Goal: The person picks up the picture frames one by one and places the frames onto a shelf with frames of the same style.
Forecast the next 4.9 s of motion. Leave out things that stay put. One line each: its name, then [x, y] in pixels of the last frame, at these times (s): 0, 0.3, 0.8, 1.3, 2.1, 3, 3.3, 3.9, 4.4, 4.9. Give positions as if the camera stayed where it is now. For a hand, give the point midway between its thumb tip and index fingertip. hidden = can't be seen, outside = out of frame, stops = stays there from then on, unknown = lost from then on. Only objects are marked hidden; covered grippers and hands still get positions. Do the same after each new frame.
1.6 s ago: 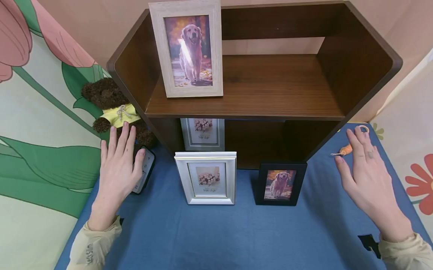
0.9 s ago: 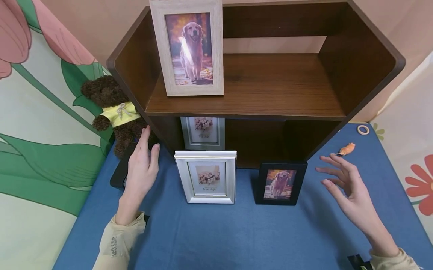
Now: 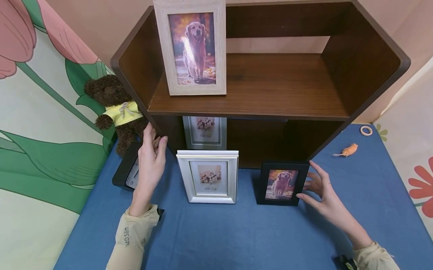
right hand: [303, 179] [302, 177] [301, 174] [301, 174] [301, 175] [303, 175] [303, 174] [304, 173] [306, 172] [308, 172]

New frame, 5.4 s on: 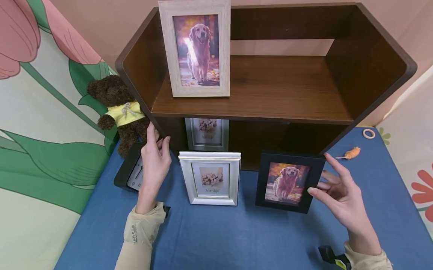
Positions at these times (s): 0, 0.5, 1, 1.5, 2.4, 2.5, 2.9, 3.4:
black picture frame with dog photo: [287, 183] [288, 180] [291, 180] [292, 179] [292, 173] [293, 172] [296, 165] [297, 158]
right hand: [315, 172] [319, 170] [325, 170] [328, 168] [327, 163] [327, 162] [333, 155] [335, 148]

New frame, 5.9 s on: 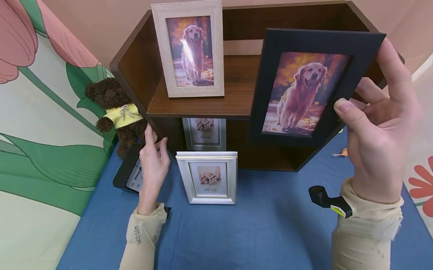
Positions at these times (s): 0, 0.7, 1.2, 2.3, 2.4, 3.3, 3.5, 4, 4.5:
black picture frame with dog photo: [304, 92] [299, 73] [294, 66] [288, 53] stops
right hand: [354, 76] [343, 49] [335, 43] [325, 29] [325, 30] [324, 33] [330, 34] [340, 59] [316, 118]

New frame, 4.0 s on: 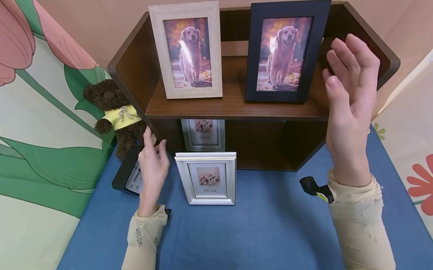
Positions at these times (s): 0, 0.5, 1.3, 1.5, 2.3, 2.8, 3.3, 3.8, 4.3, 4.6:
right hand: [335, 60] [312, 118] [262, 158] [251, 165] [234, 178] [230, 179] [227, 179] stops

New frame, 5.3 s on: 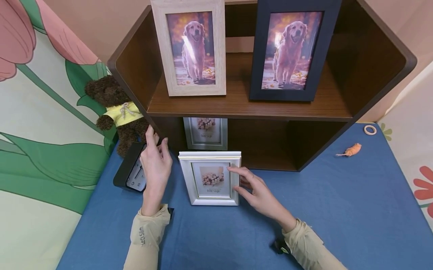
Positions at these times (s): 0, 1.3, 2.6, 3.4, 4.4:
silver picture frame with flower print: [212, 179] [217, 178] [230, 168] [242, 156] [254, 147]
right hand: [227, 179] [234, 177] [247, 169] [259, 158] [272, 143]

